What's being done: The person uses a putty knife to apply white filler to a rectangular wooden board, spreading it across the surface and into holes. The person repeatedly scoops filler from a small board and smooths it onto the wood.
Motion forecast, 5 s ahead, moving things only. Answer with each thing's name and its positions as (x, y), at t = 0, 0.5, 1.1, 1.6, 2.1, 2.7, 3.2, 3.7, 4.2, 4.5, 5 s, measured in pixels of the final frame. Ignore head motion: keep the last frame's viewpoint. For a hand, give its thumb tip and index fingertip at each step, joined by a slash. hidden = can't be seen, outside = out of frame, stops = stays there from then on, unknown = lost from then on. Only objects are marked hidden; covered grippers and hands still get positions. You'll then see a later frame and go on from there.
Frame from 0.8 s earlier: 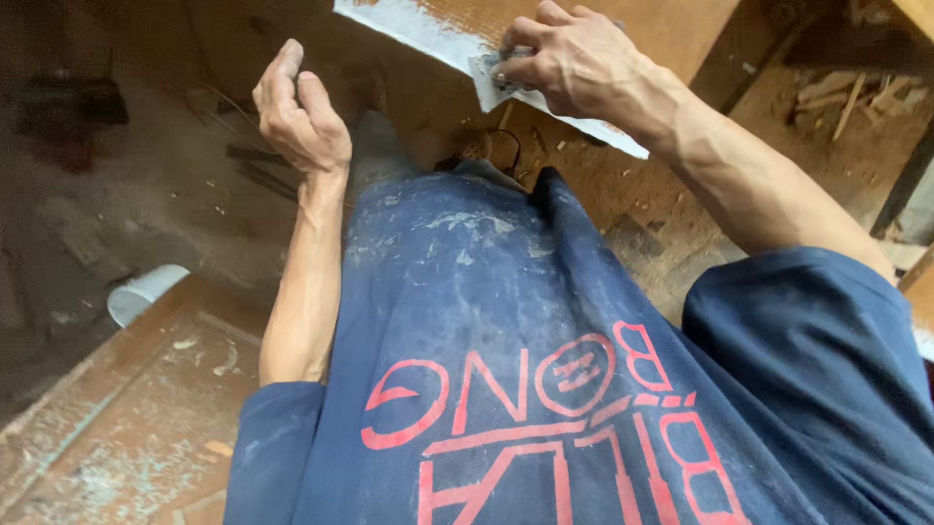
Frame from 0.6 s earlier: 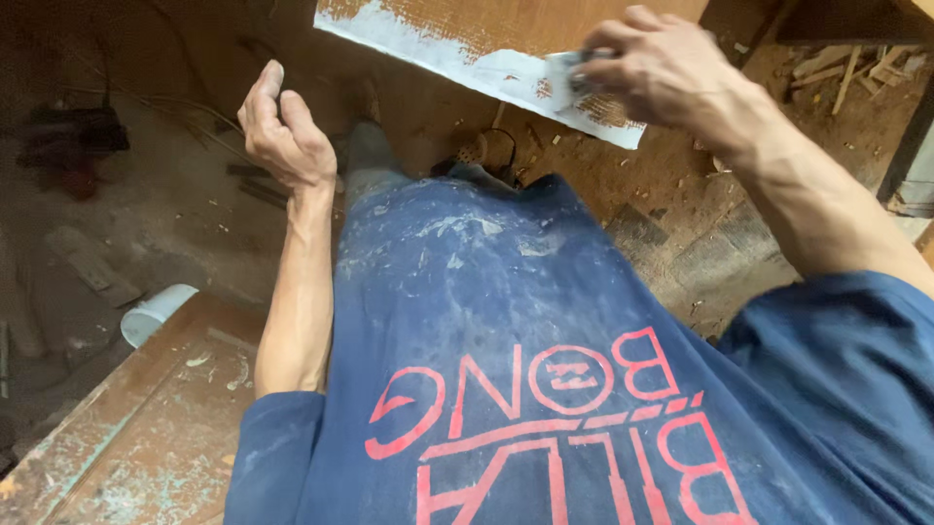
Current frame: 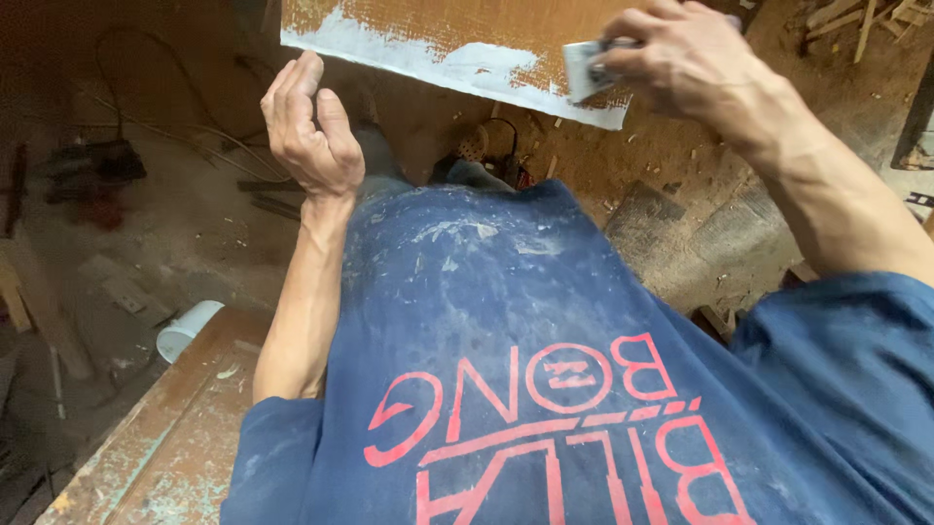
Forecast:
putty knife with dark handle: (598, 67) (565, 73) (538, 53) (457, 38) (396, 53) (359, 37) (482, 52) (437, 70) (550, 99) (707, 161) (565, 120)
left hand: (323, 91)/(315, 57) (321, 95)/(315, 60) (296, 120)/(284, 87) (291, 140)/(278, 113) (285, 142)/(273, 114) (294, 131)/(284, 102) (303, 115)/(297, 83) (313, 38)/outside outside outside outside
right hand: (629, 72)/(592, 74) (613, 93)/(564, 82) (570, 71)/(531, 68) (487, 10)/(459, 34) (432, 50)/(398, 51) (415, 44)/(381, 36) (521, 71)/(481, 52) (487, 96)/(451, 80) (587, 129)/(554, 107) (686, 180)/(694, 161) (557, 124)/(577, 116)

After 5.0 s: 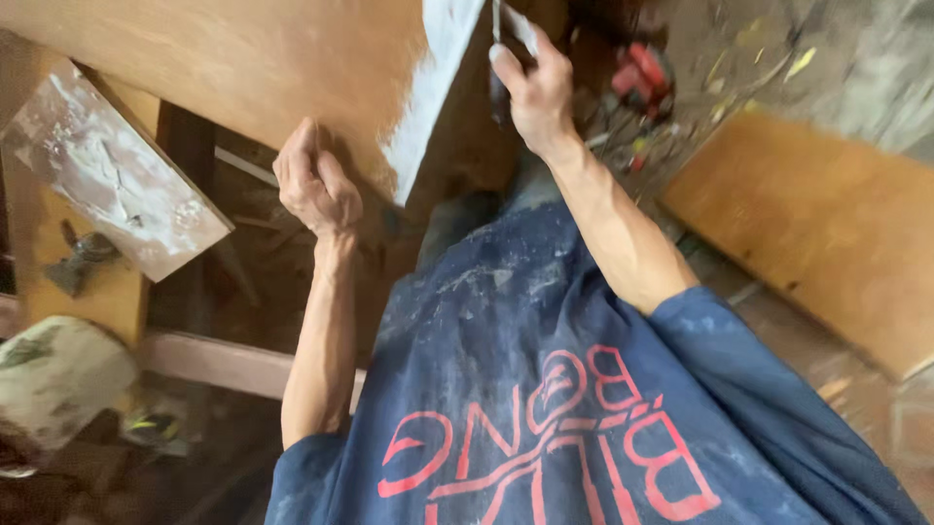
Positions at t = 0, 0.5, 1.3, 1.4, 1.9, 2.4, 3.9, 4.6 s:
putty knife with dark handle: (499, 41) (428, 165) (435, 93) (414, 95) (363, 79) (363, 65) (461, 69) (448, 90)
left hand: (320, 153)/(314, 128) (305, 143)/(300, 109) (303, 163)/(299, 144) (303, 152)/(309, 141) (299, 148)/(312, 156) (285, 177)/(286, 158) (310, 83)/(307, 36) (313, 84)/(315, 40)
right hand: (497, 55)/(503, 19) (434, 171)/(433, 147) (490, 62)/(427, 91) (467, 58)/(409, 94) (399, 36)/(369, 78) (391, 38)/(376, 62) (452, 91)/(465, 67) (444, 95)/(451, 77)

